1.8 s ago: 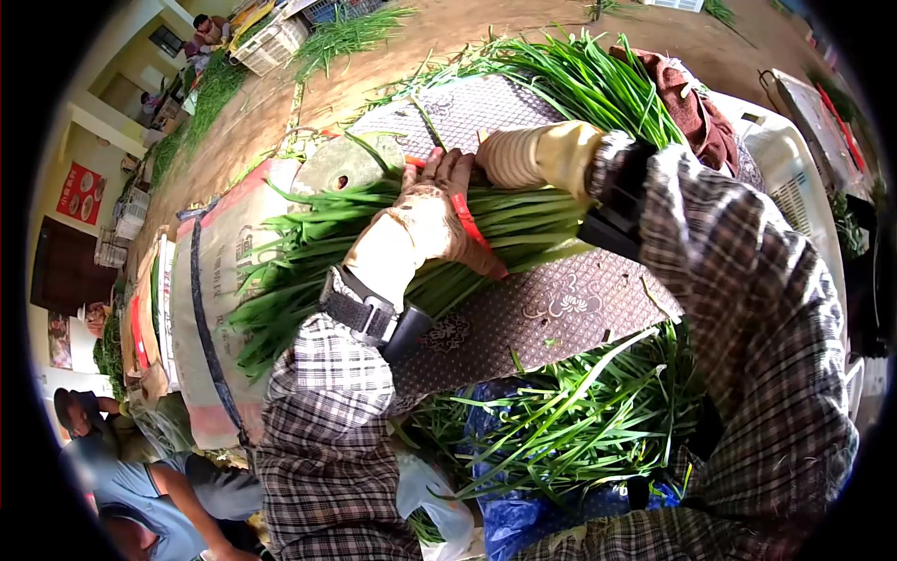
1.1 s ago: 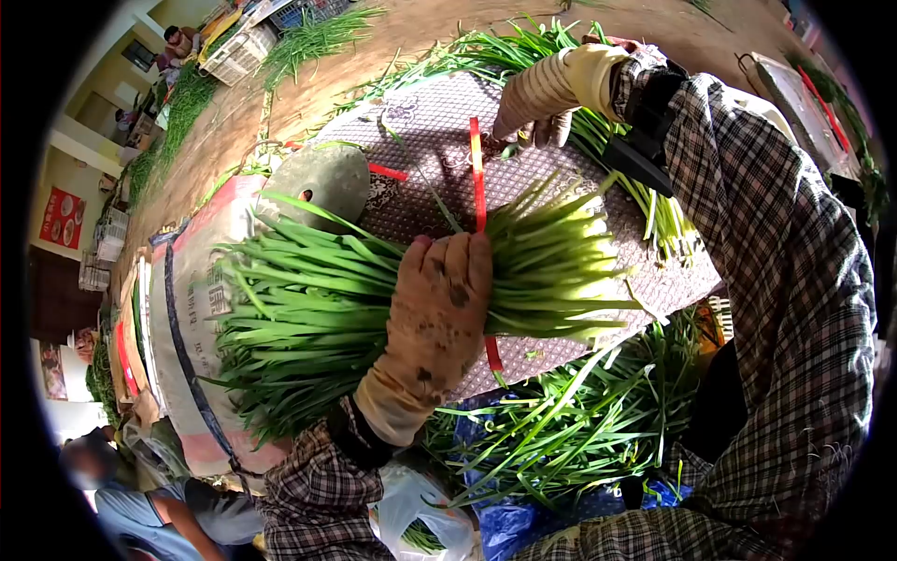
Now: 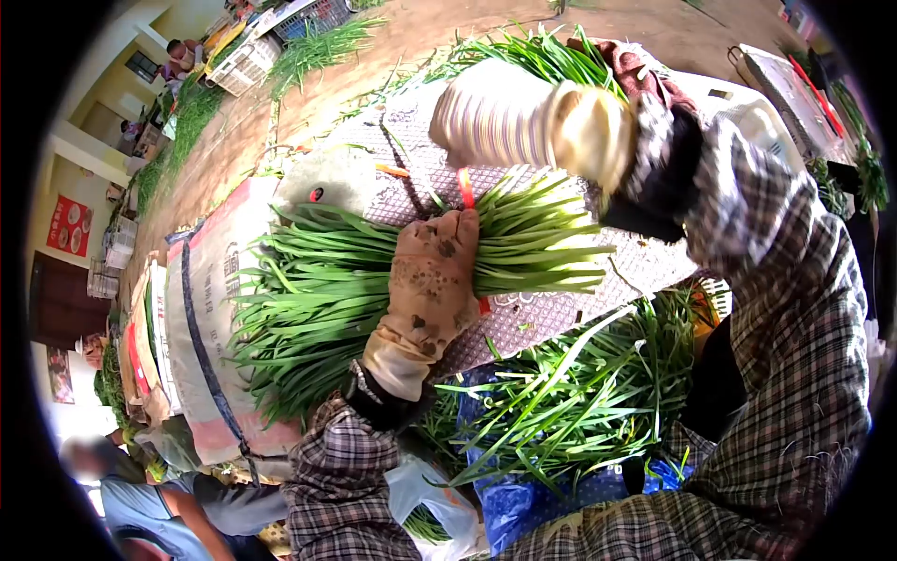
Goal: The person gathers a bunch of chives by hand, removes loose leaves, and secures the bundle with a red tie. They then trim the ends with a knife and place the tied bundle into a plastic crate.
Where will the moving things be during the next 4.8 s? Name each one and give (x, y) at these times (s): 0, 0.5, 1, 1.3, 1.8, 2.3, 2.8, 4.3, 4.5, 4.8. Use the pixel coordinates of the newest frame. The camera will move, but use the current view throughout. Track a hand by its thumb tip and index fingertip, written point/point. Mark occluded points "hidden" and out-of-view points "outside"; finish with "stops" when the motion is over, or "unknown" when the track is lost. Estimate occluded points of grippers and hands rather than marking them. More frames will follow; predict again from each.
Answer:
thick bundle of chives: (399, 273) (417, 351) (429, 354) (442, 324) (451, 296) (445, 304) (439, 309) (431, 297) (446, 304) (477, 286)
red tie strip: (468, 199) (536, 361) (549, 307) (515, 303) (505, 269) (517, 221) (526, 270) (519, 270) (522, 278) (514, 256)
left hand: (484, 275)/(476, 208) (533, 343)/(536, 263) (545, 339)/(547, 262) (542, 329)/(521, 241) (542, 255)/(528, 229) (542, 298)/(526, 237) (521, 209)/(510, 202) (513, 229)/(513, 229) (509, 246)/(517, 239) (500, 204)/(502, 200)
right hand: (463, 152)/(473, 143) (541, 314)/(562, 309) (457, 208)/(471, 200) (609, 392)/(599, 368) (573, 253)/(568, 243) (527, 280)/(525, 261) (536, 262)/(542, 240) (479, 193)/(473, 188) (508, 207)/(504, 204) (539, 200)/(546, 188)

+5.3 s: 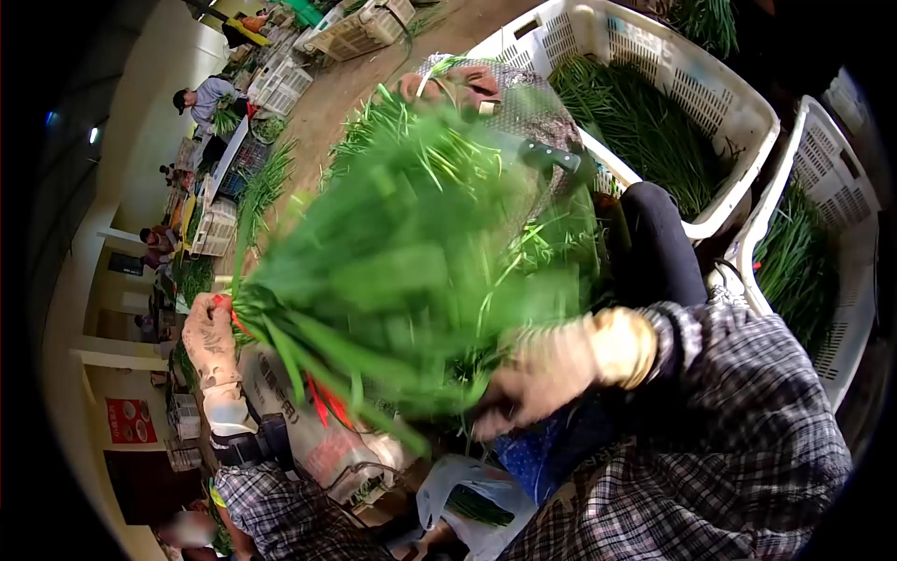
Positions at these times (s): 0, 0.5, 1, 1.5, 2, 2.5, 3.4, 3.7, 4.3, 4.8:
thick bundle of chives: (392, 259) (360, 304) (357, 309) (350, 317) (353, 348) (343, 352) (357, 344) (342, 358) (328, 316) (383, 285)
red tie strip: (231, 311) (397, 302) (390, 300) (376, 293) hidden hidden hidden hidden hidden (412, 312)
black-handled cleaver: (526, 149) (503, 143) (504, 143) (528, 184) (492, 198) (419, 258) (407, 220) (405, 205) (481, 119) (508, 135)
left hand: (227, 294)/(225, 295) (367, 263)/(366, 267) (426, 326)/(366, 269) (397, 326)/(362, 283) (418, 324)/(363, 263) (413, 294)/(382, 271) (413, 297)/(381, 262) (392, 336)/(349, 301) (357, 333)/(370, 287) (391, 344)/(373, 321)
right hand: (497, 410)/(496, 387) (536, 146)/(537, 132) (545, 164)/(552, 154) (579, 245)/(572, 205) (539, 267)/(534, 234) (479, 291)/(458, 264) (441, 232)/(448, 224) (432, 202)/(432, 206) (520, 137)/(526, 143) (499, 230)/(484, 215)

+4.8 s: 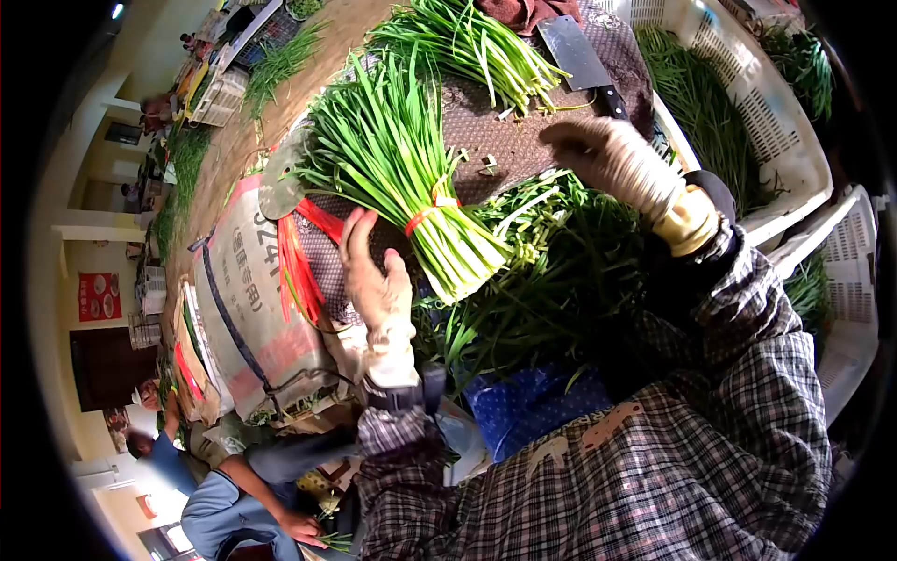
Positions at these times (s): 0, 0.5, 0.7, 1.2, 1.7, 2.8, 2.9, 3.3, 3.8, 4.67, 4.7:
thick bundle of chives: (399, 175) (401, 170) (394, 173) (477, 229) (520, 237) (849, 327) (826, 331) (790, 345) (786, 337) hidden hidden
red tie strip: (425, 215) (424, 224) (417, 232) (519, 301) (553, 333) (840, 321) (802, 336) (766, 359) (760, 355) hidden hidden
single chive stalk: hidden hidden hidden hidden hidden hidden hidden hidden hidden (694, 276) (656, 266)
left hand: (390, 246)/(376, 214) (446, 223)/(438, 214) (447, 229)/(440, 215) (557, 330)/(524, 282) (531, 302)/(542, 275) (777, 162)/(744, 127) (723, 146)/(695, 124) (693, 94)/(676, 91) (652, 103)/(636, 99) (378, 280)/(394, 255) (370, 288)/(386, 263)
right hand: (557, 153)/(544, 132) (477, 226)/(482, 221) (503, 237)/(500, 231) (537, 303)/(520, 264) (570, 355)/(556, 306) (848, 326)/(839, 313) (808, 339)/(796, 336) (773, 347)/(767, 346) (771, 343)/(759, 347) (631, 366)/(631, 346) (609, 356)/(609, 333)

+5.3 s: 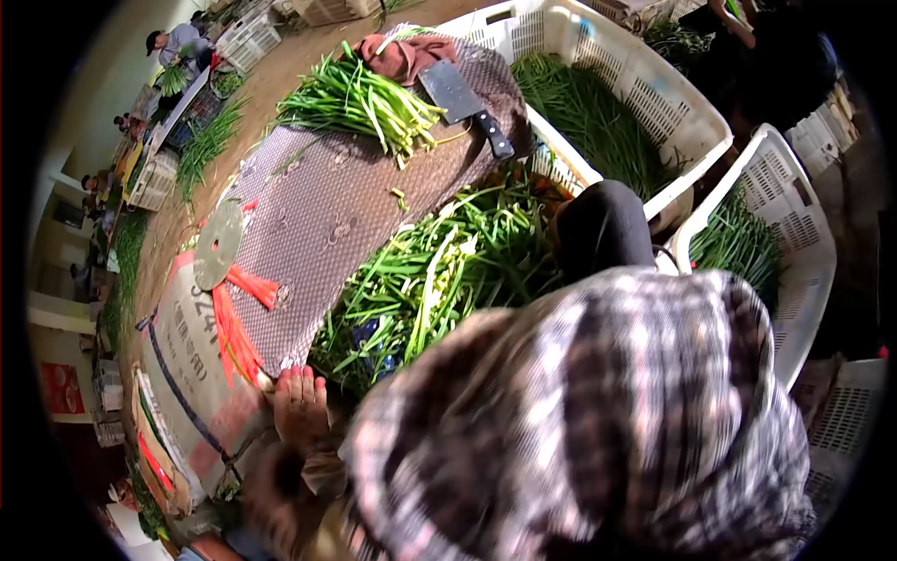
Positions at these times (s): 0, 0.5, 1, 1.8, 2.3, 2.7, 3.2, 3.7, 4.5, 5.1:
small bunch of chives: (362, 102) (362, 102) (362, 102) (362, 102) (362, 102) (346, 98) (376, 144) (416, 206) (299, 91) (240, 220)
red tie strip: hidden hidden hidden (261, 297) (280, 203) (274, 186) stops
left hand: (305, 381)/(298, 368) (291, 387)/(298, 365) (282, 334)/(262, 320) (287, 313)/(284, 314) (340, 260)/(334, 251) (352, 263)/(318, 238) (447, 190)/(455, 194) (462, 283)/(471, 276) (366, 145)/(351, 107) (267, 221)/(269, 192)
right hand: (454, 349)/(449, 334) (418, 430)/(417, 418) (402, 479)/(407, 467) (431, 364)/(430, 350) (405, 157)/(415, 129) (396, 116)/(409, 95) (443, 250)/(462, 189) (445, 249)/(448, 233) (299, 145)/(301, 90) (304, 277)/(303, 168)

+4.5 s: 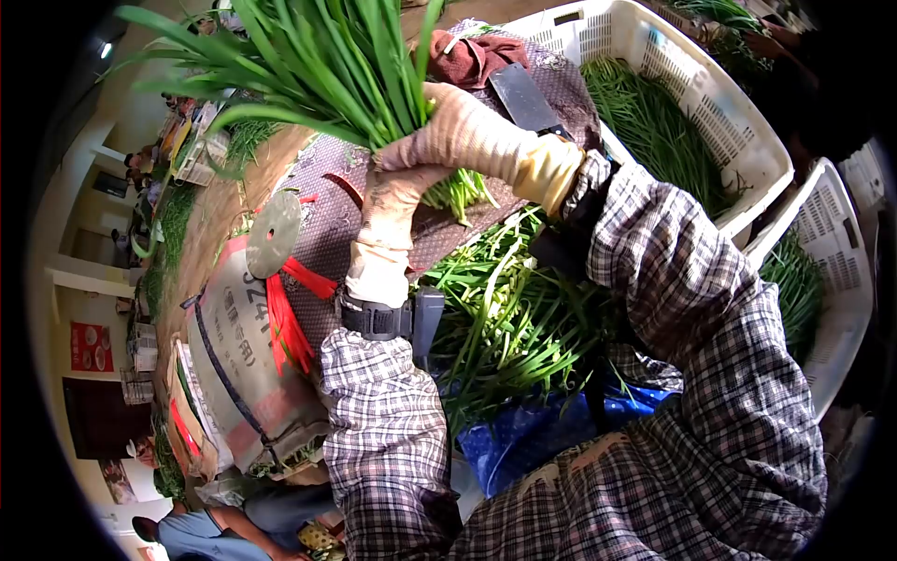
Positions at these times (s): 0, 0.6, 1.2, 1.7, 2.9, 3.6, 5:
small bunch of chives: (371, 98) (311, 231) (291, 250) (328, 261) (350, 228) (365, 217) (363, 214)
left hand: (443, 162)/(427, 119) (344, 243)/(344, 209) (215, 313)/(223, 291) (366, 253)/(328, 197) (366, 232)/(347, 196) (394, 238)/(348, 198) (388, 236)/(350, 195)
right hand: (376, 163)/(374, 99) (387, 310)/(383, 191) (350, 190)/(348, 180) (381, 183)/(386, 181) (369, 205)/(365, 182) (695, 187)/(707, 195) (698, 202)/(708, 206)

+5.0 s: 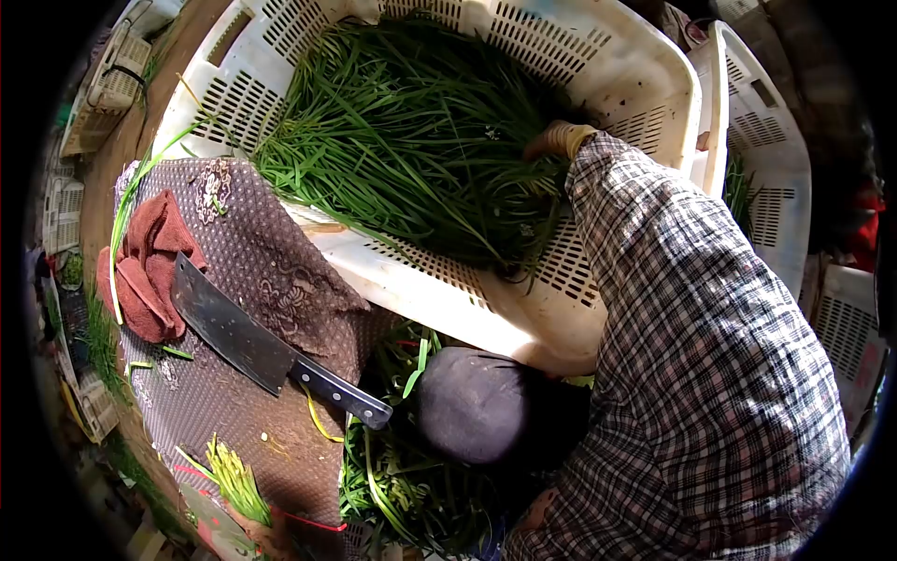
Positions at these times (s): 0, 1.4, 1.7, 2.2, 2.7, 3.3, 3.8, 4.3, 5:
large loose bunch of chives: hidden (465, 135) (449, 103) (407, 99) (441, 117) (452, 49) (557, 355) (350, 524) (352, 478)
left hand: (271, 500)/(221, 489) (452, 91)/(463, 112) (397, 80)/(435, 81) (354, 109)/(393, 88) (435, 121)/(434, 125) (473, 94)/(487, 84) (523, 391)/(574, 345) (381, 532)/(390, 503) (399, 532)/(409, 501)
right hand: (524, 159)/(538, 145) (496, 117)/(489, 125) (505, 75)/(503, 76) (489, 113)/(499, 102) (473, 133)/(480, 131) (508, 73)/(498, 77) (657, 363)/(583, 301) (388, 547)/(365, 522) (420, 487)/(400, 480)

